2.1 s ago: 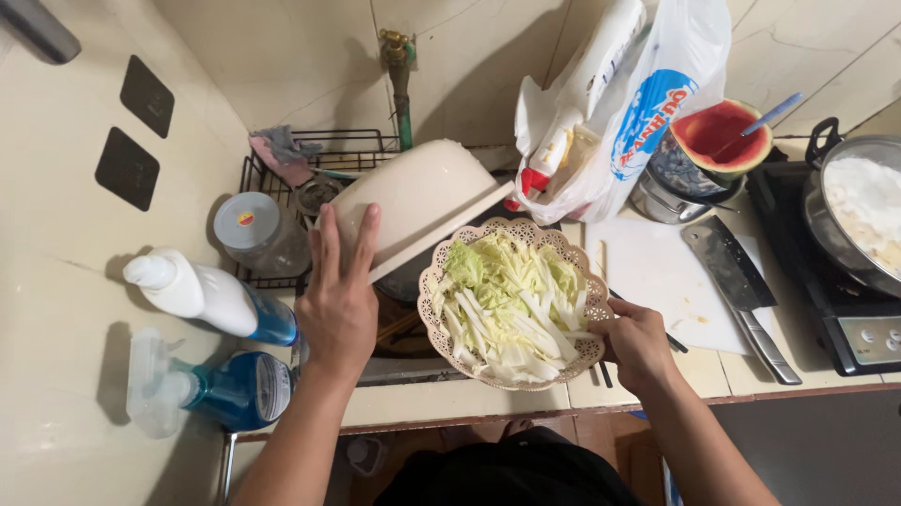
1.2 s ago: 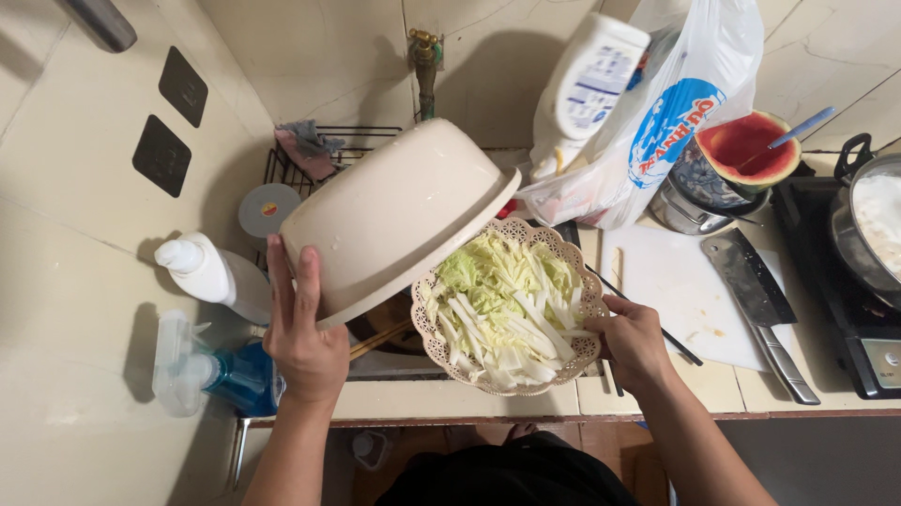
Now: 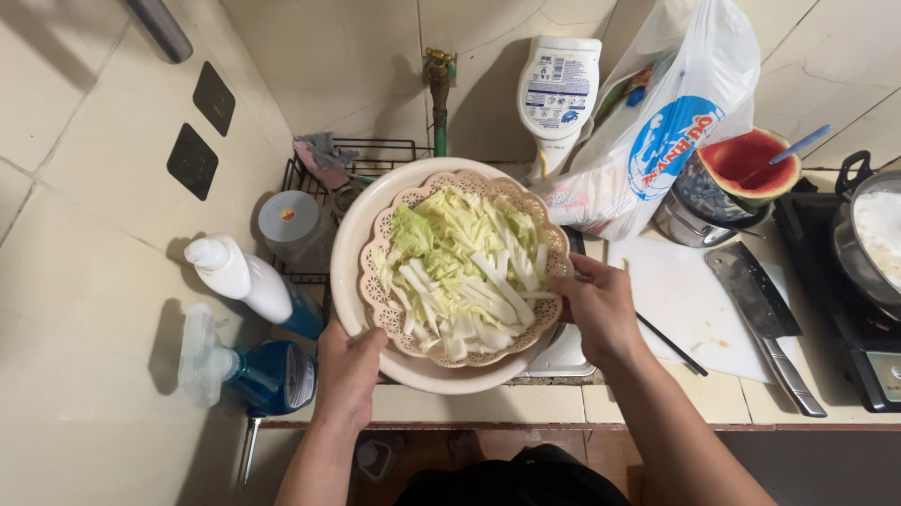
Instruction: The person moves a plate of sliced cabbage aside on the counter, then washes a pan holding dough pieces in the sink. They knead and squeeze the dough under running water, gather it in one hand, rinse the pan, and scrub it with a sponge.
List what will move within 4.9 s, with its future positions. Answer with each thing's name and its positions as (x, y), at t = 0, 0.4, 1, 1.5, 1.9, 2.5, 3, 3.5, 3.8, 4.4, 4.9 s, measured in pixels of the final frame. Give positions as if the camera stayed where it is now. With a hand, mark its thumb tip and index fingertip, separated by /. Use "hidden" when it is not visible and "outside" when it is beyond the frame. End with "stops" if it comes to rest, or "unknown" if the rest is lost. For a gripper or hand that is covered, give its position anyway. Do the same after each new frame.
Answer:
beige plastic basin: (443, 278) (460, 299) (497, 350) (516, 384) (524, 389) (525, 387) (549, 389) (512, 357) (456, 314) (411, 238) (398, 241)
lace-edged basket of sliced cabbage: (465, 268) (472, 297) (500, 344) (524, 386) (531, 392) (534, 390) (588, 410) (574, 364) (533, 266) (497, 258) (498, 259)
left hand: (382, 332)/(378, 301) (400, 358)/(398, 334) (437, 423)/(424, 384) (453, 452)/(442, 422) (465, 453)/(452, 421) (472, 447)/(466, 424) (484, 427)/(482, 416) (452, 421)/(447, 397) (403, 364)/(376, 316) (378, 308)/(362, 244) (367, 306)/(331, 245)
right hand: (551, 279)/(549, 258) (547, 285)/(564, 275) (620, 391)/(598, 385) (620, 460)/(615, 443) (619, 451)/(611, 451) (616, 421)/(627, 432) (686, 455)/(703, 466) (685, 410)/(665, 418) (643, 318)/(623, 326) (594, 303)/(580, 307) (586, 306)/(574, 311)

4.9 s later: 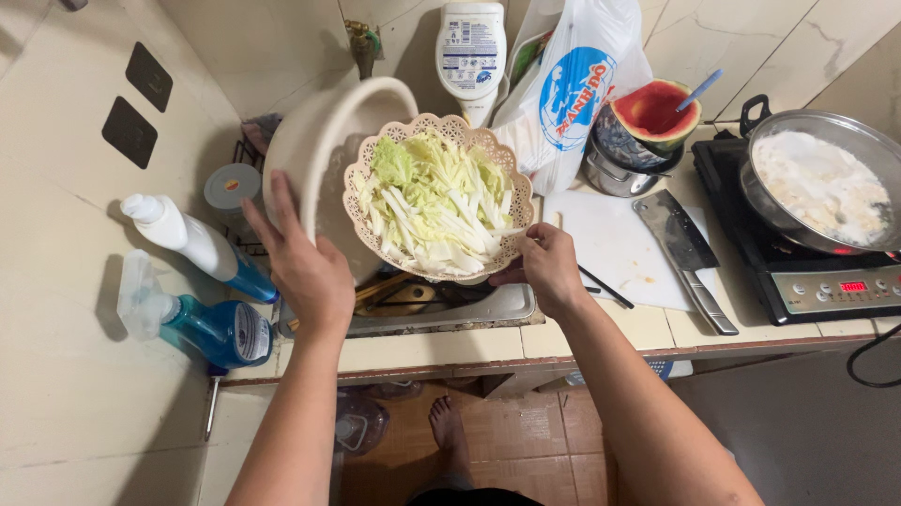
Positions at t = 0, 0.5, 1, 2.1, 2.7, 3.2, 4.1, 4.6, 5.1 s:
beige plastic basin: (338, 176) (402, 237) (431, 289) (683, 478) (670, 395) (674, 388) (667, 356) stops
lace-edged basket of sliced cabbage: (438, 198) (433, 240) (439, 291) (700, 478) (684, 395) (689, 388) (650, 347) hidden hidden
brass tap with green hose: (362, 44) (362, 44) (362, 44) (362, 44) (362, 44) (362, 44) (362, 44) (396, 42) (401, 51)
left hand: (317, 237)/(275, 177) (358, 291)/(350, 269) (381, 349)/(372, 325) (637, 477)/(631, 448) (671, 409)/(668, 385) (676, 402)/(677, 393) (403, 179)/(403, 174) (400, 37)/(393, 37) (384, 33)/(387, 29)
right hand: (518, 234)/(510, 241) (508, 246)/(503, 255) (519, 298)/(555, 281) outside (637, 423)/(636, 418) (636, 410)/(628, 404) (511, 237)/(506, 235) (449, 223)/(447, 225) (469, 193)/(470, 189)

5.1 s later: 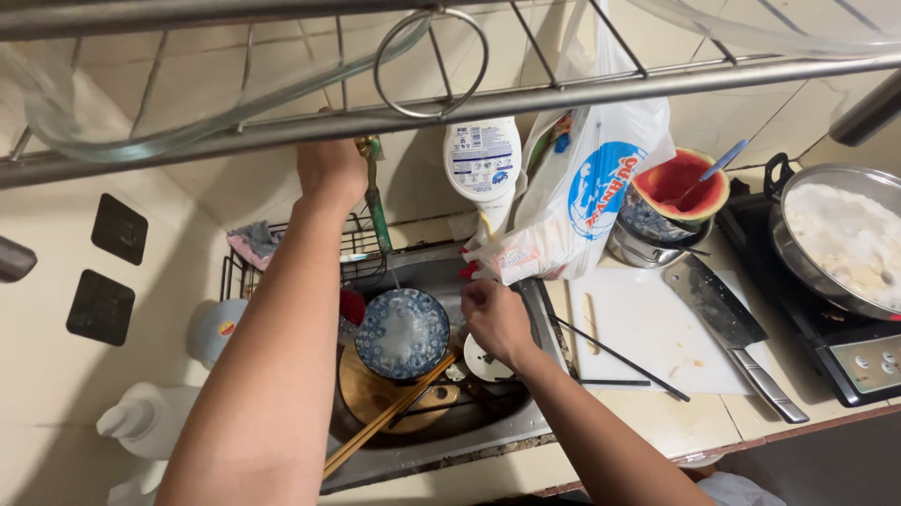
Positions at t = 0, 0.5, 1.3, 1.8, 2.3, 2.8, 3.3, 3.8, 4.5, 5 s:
white Sunlight soap bottle with red cap: (481, 166) (482, 167) (569, 159) (575, 155) (562, 177) stops
white plastic bag with blue logo: (594, 190) (594, 192) (624, 187) (620, 185) (608, 192) (615, 192) (598, 185) (611, 183) (604, 188) (621, 183)
left hand: (346, 136)/(349, 131) (463, 175)/(446, 163) (588, 181)/(597, 129) (593, 171)/(599, 155) (512, 174)/(509, 174) (462, 234)/(460, 231) (493, 201)/(489, 199) (524, 223)/(511, 209) (518, 200)/(505, 186) (726, 198)/(719, 190)
right hand: (462, 294)/(463, 286) (495, 277)/(493, 268) (551, 252)/(566, 247) (568, 271)/(577, 263) (558, 263)/(565, 261) (554, 279)/(560, 257) (536, 301)/(544, 252) (561, 252)/(563, 254) (557, 281)/(558, 261) (708, 295)/(702, 299)

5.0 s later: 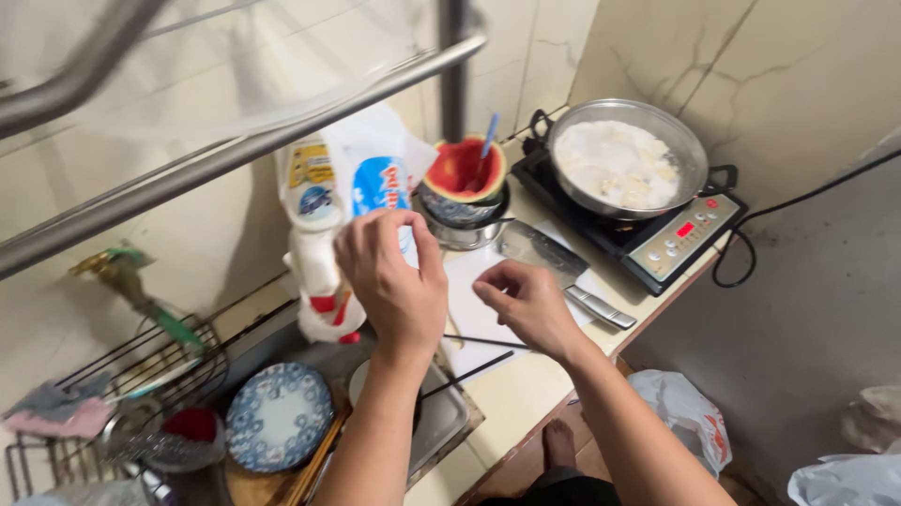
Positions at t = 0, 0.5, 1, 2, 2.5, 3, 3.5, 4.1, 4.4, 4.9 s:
two-handled steel pan with dough pieces: (625, 159) (625, 159) (625, 159) (625, 159) (615, 173) (618, 186) (635, 193) (580, 274) (524, 344) (398, 471)
left hand: (420, 222)/(410, 218) (618, 186)/(609, 189) (652, 184)/(644, 188) (590, 161)/(586, 162) (522, 143)/(514, 142) (517, 168)/(511, 183) (519, 186)/(511, 196) (450, 297)/(450, 303) (394, 387)/(395, 392) outside
right hand: (479, 287)/(481, 289) (679, 233)/(675, 230) (682, 234)/(684, 206) (695, 223)/(697, 219) (701, 188)/(690, 210) (714, 178)/(708, 207) (736, 167)/(726, 197) (677, 218)/(674, 249) (616, 263)/(623, 296) (485, 347)/(505, 376)

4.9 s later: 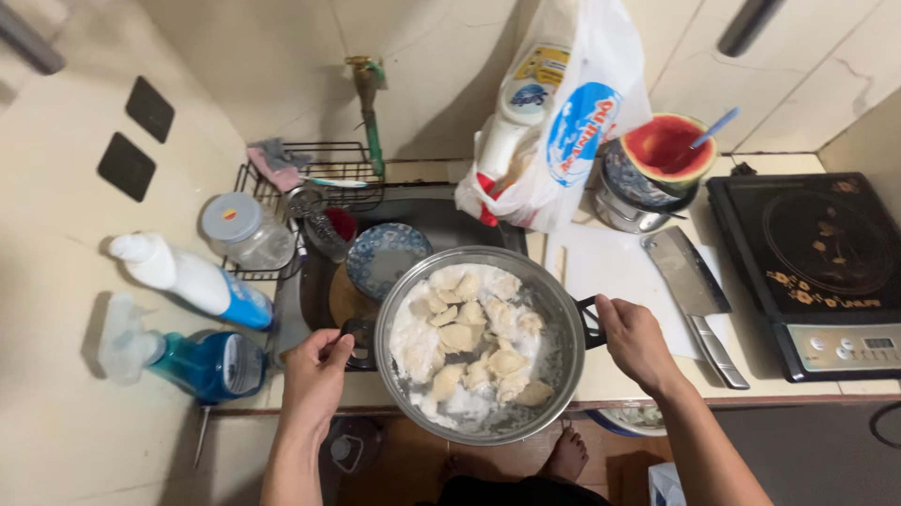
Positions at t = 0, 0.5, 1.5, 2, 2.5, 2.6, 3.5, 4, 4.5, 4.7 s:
two-handled steel pan with dough pieces: (479, 344) (412, 342) (405, 298) (411, 266) (420, 262) stops
left hand: (351, 337)/(353, 340) (295, 349)/(300, 350) (306, 322)/(308, 325) (318, 296)/(312, 297) (331, 295)/(324, 299) (330, 292)/(322, 294) (335, 280)/(326, 282) stops
right hand: (601, 297)/(603, 334) (527, 280)/(536, 314) (509, 246)/(512, 259) (509, 221)/(510, 229) (505, 217)/(508, 217) (505, 218)/(509, 218) (508, 233)/(516, 230) (501, 229)/(514, 224) stops

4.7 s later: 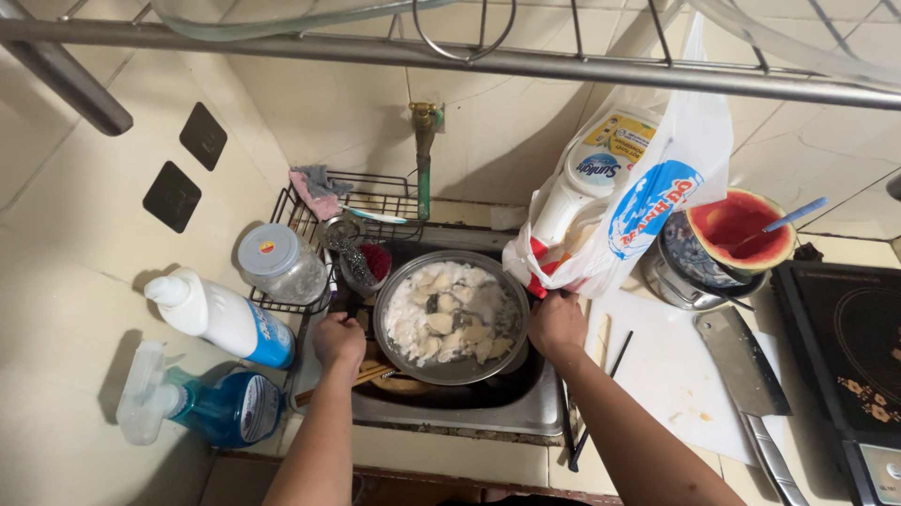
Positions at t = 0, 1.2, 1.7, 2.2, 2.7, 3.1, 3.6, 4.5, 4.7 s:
left hand: (353, 323)/(347, 318) (414, 101)/(398, 59) (421, 105)/(423, 115) (430, 115)/(425, 121) (420, 124)/(415, 96) (441, 127)/(429, 117) (376, 208)/(376, 209) (371, 291)/(369, 289) (391, 278)/(389, 277)
right hand: (537, 305)/(550, 303) (449, 278)/(448, 275) (444, 261)/(442, 262) (428, 250)/(424, 248) (407, 234)/(407, 235) (410, 239)/(415, 249) (453, 249)/(461, 258) (480, 283)/(483, 285) (479, 291)/(484, 292)

